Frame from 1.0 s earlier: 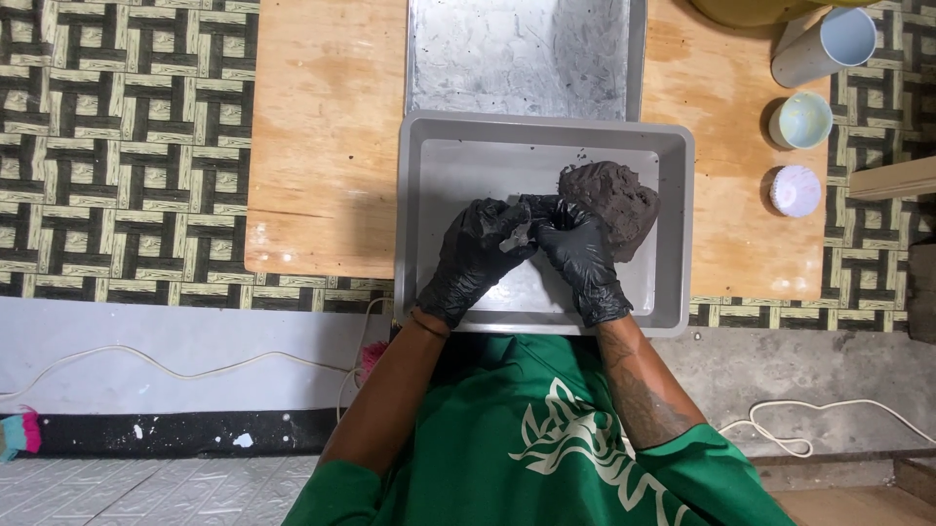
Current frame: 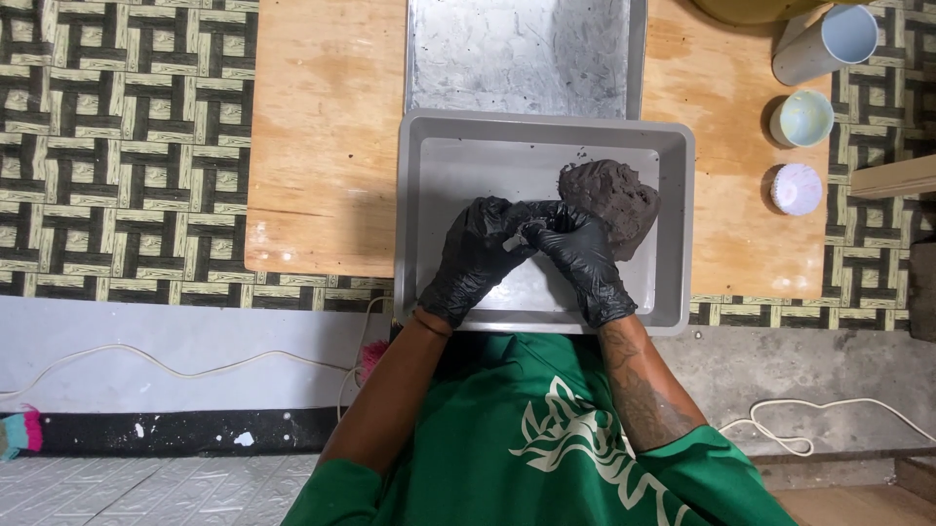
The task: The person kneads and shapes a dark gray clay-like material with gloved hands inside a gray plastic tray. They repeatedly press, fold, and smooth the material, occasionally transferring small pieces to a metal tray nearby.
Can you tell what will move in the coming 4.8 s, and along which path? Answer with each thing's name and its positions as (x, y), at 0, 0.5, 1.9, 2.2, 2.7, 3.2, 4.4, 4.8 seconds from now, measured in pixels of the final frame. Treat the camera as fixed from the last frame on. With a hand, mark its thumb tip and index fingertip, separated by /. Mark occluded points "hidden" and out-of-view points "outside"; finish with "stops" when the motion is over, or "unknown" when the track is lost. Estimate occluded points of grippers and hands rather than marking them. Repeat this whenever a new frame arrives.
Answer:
left hand: (541, 241)/(524, 219) (536, 244)/(523, 212) (546, 249)/(535, 204) (545, 252)/(527, 206) (548, 249)/(530, 201) (546, 248)/(534, 197) (545, 246)/(533, 217) (541, 244)/(531, 218)
right hand: (530, 225)/(532, 217) (523, 225)/(525, 214) (527, 226)/(521, 217) (529, 229)/(521, 215) (533, 227)/(526, 214) (529, 226)/(523, 214) (546, 206)/(548, 213) (548, 216)/(548, 214)

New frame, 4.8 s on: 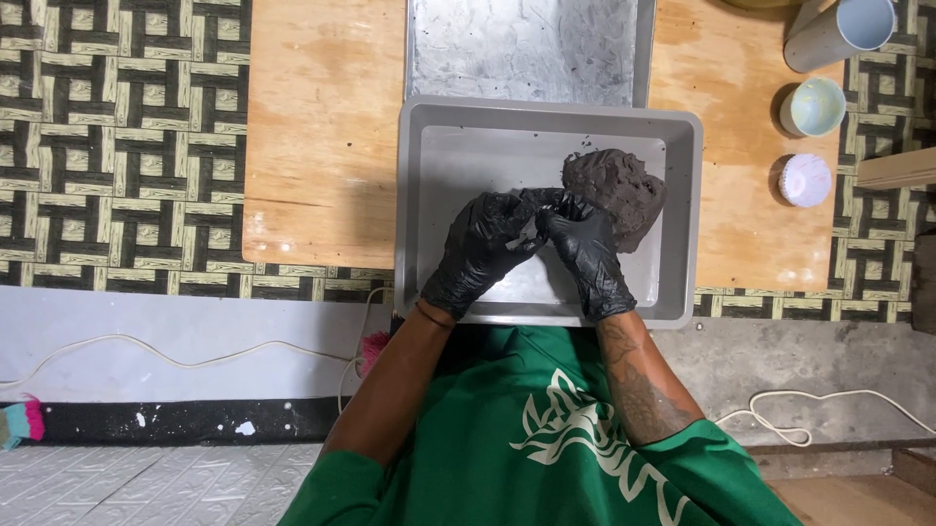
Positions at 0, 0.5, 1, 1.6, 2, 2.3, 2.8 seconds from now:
right hand: (551, 205)/(551, 203) (560, 210)/(571, 210) (529, 212)/(538, 201) (535, 211)/(530, 207) (534, 212)/(532, 206) (533, 215)/(535, 208) (545, 219)/(541, 193)

